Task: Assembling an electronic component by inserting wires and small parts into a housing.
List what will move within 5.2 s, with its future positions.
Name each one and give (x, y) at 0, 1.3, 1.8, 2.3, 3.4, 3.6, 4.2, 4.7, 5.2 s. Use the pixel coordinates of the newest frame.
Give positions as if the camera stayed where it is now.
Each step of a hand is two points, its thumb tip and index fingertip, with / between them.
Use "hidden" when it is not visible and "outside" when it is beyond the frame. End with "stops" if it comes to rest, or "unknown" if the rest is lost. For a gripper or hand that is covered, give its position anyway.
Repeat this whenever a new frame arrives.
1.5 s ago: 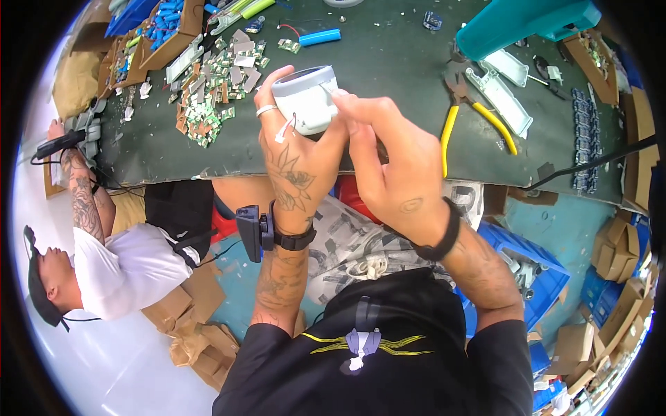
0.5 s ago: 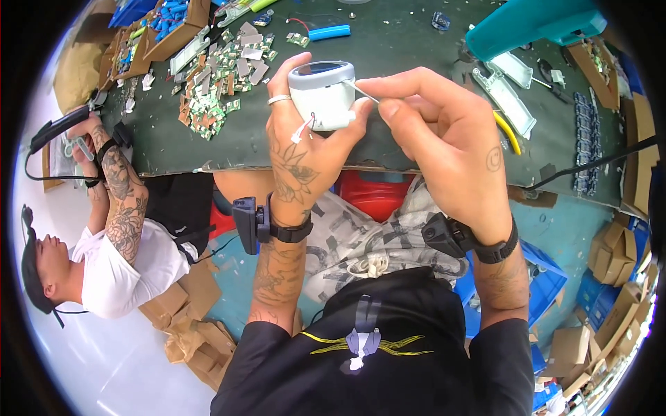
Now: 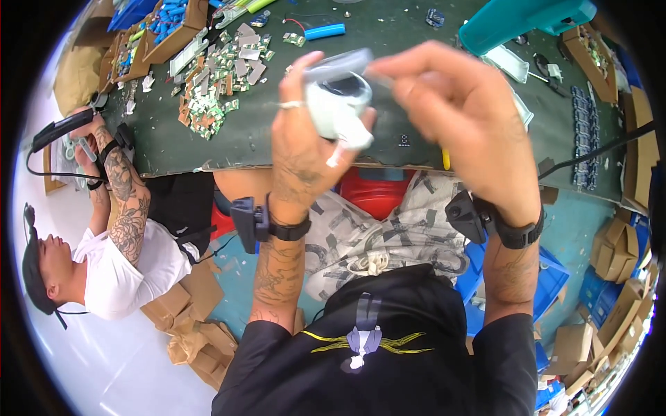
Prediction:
white round plastic housing: (337, 106) (361, 113) (346, 110) (318, 100) (358, 124) (360, 126) (376, 127) (358, 117) (309, 121)
grey plastic ring: (338, 66) (441, 111) (450, 209) (513, 213) hidden hidden hidden hidden hidden
thin screwdriver: (381, 80) (422, 73) (494, 196) (507, 235) (430, 137) (430, 145) (423, 125) (417, 122) (389, 135)
small white plastic cover: (357, 135) (374, 155) (358, 150) (332, 136) (379, 159) (382, 159) (381, 170) (384, 157) (357, 135)
glossy black disc: (342, 84) (374, 104) (351, 100) (322, 87) (377, 110) (381, 113) (397, 124) (366, 111) (303, 124)
left hand: (373, 117)/(319, 56) (377, 133)/(350, 72) (371, 129)/(330, 71) (339, 125)/(308, 60) (369, 154)/(357, 82) (370, 154)/(361, 83) (369, 157)/(378, 88) (366, 150)/(343, 78) (350, 156)/(314, 78)
right hand: (405, 83)/(378, 70) (479, 88)/(407, 93) (480, 193)/(424, 203) (526, 210)/(498, 212) (389, 143)/(398, 126) (391, 144)/(399, 129) (379, 159)/(398, 96) (387, 142)/(393, 98) (394, 148)/(385, 126)

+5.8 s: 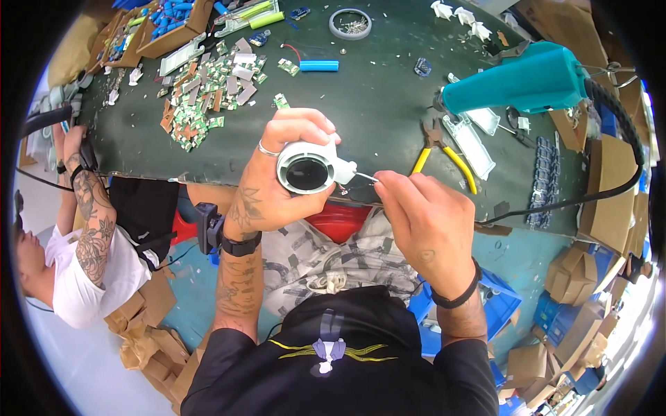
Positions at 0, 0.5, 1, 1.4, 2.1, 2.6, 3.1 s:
white round plastic housing: (307, 167) (302, 160) (306, 152) (275, 151) (313, 176) stops
thin screwdriver: (368, 178) (353, 161) (354, 155) (334, 157) (347, 165) (357, 170) (366, 187)
small white plastic cover: (344, 171) (336, 157) (339, 152) (309, 155) (347, 179) (344, 168) (340, 163)
glossy black disc: (306, 174) (302, 164) (307, 153) (271, 153) (313, 178) stops
left hand: (328, 186)/(322, 138) (319, 170)/(301, 123) (327, 163)/(303, 120) (292, 163)/(282, 119) (329, 184)/(311, 136) (333, 179)/(323, 138) (330, 176)/(316, 140)
right hand: (381, 191)/(384, 183) (372, 192)/(370, 158) (370, 189)/(372, 150) (361, 189)/(366, 179) (370, 211)/(363, 176) (389, 202)/(370, 173) (361, 207)/(361, 175)

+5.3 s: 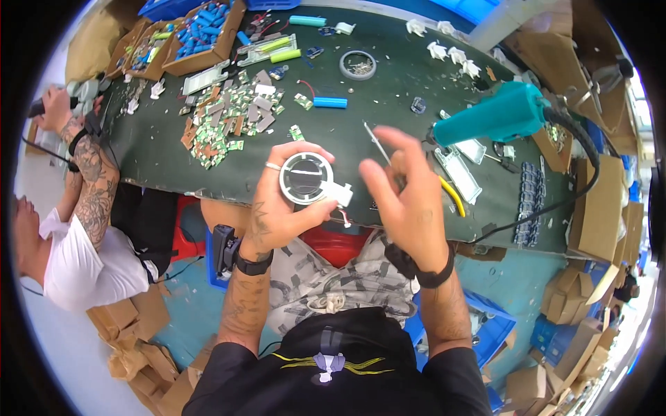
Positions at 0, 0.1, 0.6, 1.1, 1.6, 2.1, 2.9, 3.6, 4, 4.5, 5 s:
white round plastic housing: (307, 177) (327, 182) (291, 169) (295, 173) (297, 174) (297, 172) (311, 170) (318, 177) (321, 184) (310, 178) (307, 177)
thin screwdriver: (380, 148) (361, 172) (352, 176) (344, 180) (336, 183) (339, 186) (374, 184) (373, 193) (380, 208) (404, 214) (408, 226)
small white plastic cover: (340, 193) (357, 197) (333, 190) (333, 194) (333, 196) (330, 195) (343, 192) (352, 198) (355, 209) (394, 206) (413, 213)
glossy black disc: (305, 178) (328, 183) (285, 166) (290, 171) (292, 171) (290, 170) (308, 167) (317, 173) (320, 183) (307, 179) (303, 176)
left hand: (332, 205)/(313, 151) (356, 210)/(335, 152) (309, 190)/(298, 139) (305, 196)/(298, 140) (301, 193)/(299, 140) (297, 190)/(300, 142) (319, 185)/(317, 143) (333, 195)/(325, 148) (333, 205)/(329, 153) (326, 199)/(314, 143) (320, 196)/(311, 140)
right hand: (366, 169)/(382, 138) (339, 211)/(357, 153) (323, 212)/(344, 176) (324, 210)/(341, 189) (323, 208)/(339, 186) (320, 206)/(335, 181) (372, 208)/(352, 175) (339, 215)/(352, 184) (344, 219)/(358, 194) (385, 215)/(396, 203) (409, 226)/(414, 214)

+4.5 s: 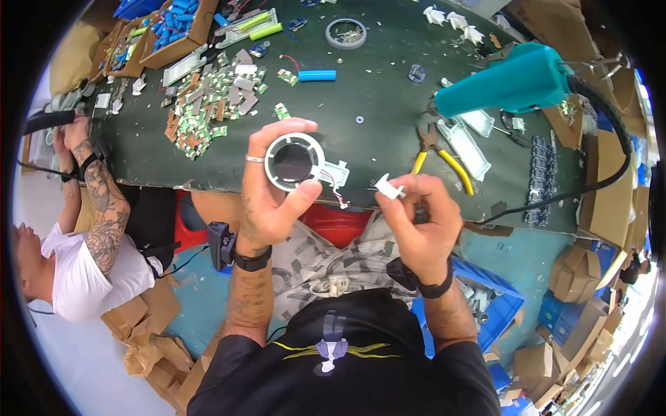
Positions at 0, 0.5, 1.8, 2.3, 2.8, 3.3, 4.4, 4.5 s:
white round plastic housing: (295, 162) (292, 161) (310, 166) (310, 170) (291, 162) (305, 166) (307, 160) (307, 160)
thin screwdriver: (402, 194) (407, 207) (398, 216) (367, 179) (354, 162) (364, 164) (342, 183) (342, 182)
small white plastic cover: (389, 187) (411, 193) (402, 138) stops
glossy black disc: (291, 163) (287, 160) (313, 160) (312, 166) (284, 145) (306, 159) (311, 157) (310, 155)
left hand: (314, 184)/(296, 124) (307, 181)/(293, 121) (324, 191)/(314, 127) (302, 200)/(318, 132) (235, 154)/(304, 123) (279, 174)/(314, 131) (318, 182)/(298, 126) (321, 181)/(304, 129)
right hand: (381, 196)/(392, 183) (408, 206)/(412, 195) (357, 206)/(370, 203) (335, 205)/(350, 162) (342, 189)/(345, 155) (372, 180)/(356, 161) (366, 212)/(355, 174) (365, 202)/(356, 177)

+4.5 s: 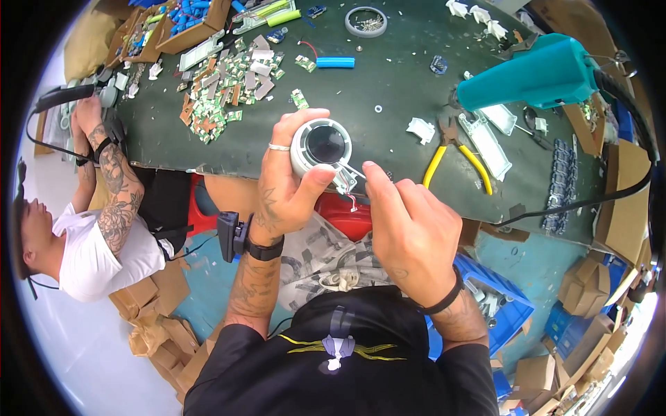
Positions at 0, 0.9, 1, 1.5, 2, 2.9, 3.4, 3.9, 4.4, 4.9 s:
white round plastic housing: (321, 148) (321, 144) (321, 148) (316, 143) (311, 139) (316, 157) (315, 154) (315, 151) (291, 154) (296, 171)
thin screwdriver: (356, 173) (355, 162) (357, 168) (350, 161) (343, 154) (347, 176) (345, 178) (334, 169) (367, 137) (341, 135)
glossy black disc: (325, 144) (325, 137) (327, 143) (320, 133) (313, 129) (322, 151) (322, 147) (301, 120) (332, 117) (337, 130)
left hand: (335, 170)/(319, 116) (329, 152)/(314, 108) (333, 158)/(318, 111) (330, 147)/(313, 111) (305, 141)/(311, 110) (326, 180)/(321, 118) (333, 180)/(319, 117) (329, 169)/(319, 114) (263, 161)/(298, 114) (283, 185)/(300, 125)
right hand: (380, 195)/(371, 167) (379, 190)/(372, 159) (386, 191)/(375, 165) (375, 192)/(376, 159) (365, 186)/(358, 154) (362, 196)/(360, 171) (373, 193)/(360, 176) (352, 188)/(346, 170) (364, 153)/(375, 116) (343, 151)/(356, 127)

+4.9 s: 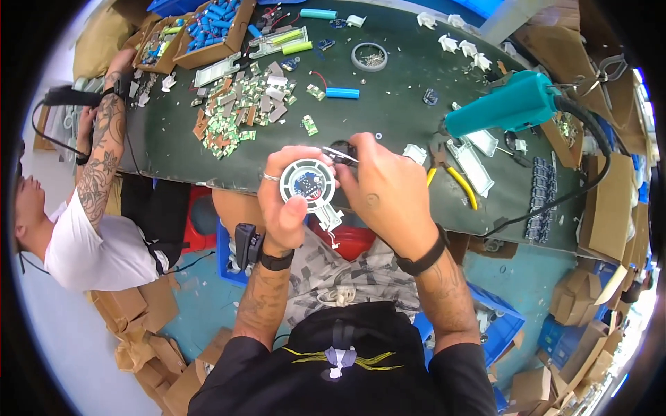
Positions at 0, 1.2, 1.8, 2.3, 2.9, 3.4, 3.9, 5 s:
white round plastic housing: (308, 185) (352, 168) stops
thin screwdriver: (346, 156) (423, 268) (400, 211) (384, 205) (387, 206) (389, 200) (389, 201) (377, 199)
left hand: (298, 195)/(311, 145) (352, 193)/(363, 148) (352, 194)/(361, 159) (356, 194)/(356, 172) (355, 194)/(357, 174) (356, 194)/(356, 173) (355, 193)/(356, 168) (348, 189)/(351, 165)
right hand: (346, 171)/(359, 150) (401, 255)/(416, 251) (378, 204)/(384, 194) (371, 201)/(380, 199) (378, 207)/(387, 201) (373, 204)/(382, 198) (371, 199)/(381, 193) (372, 197)/(379, 205)

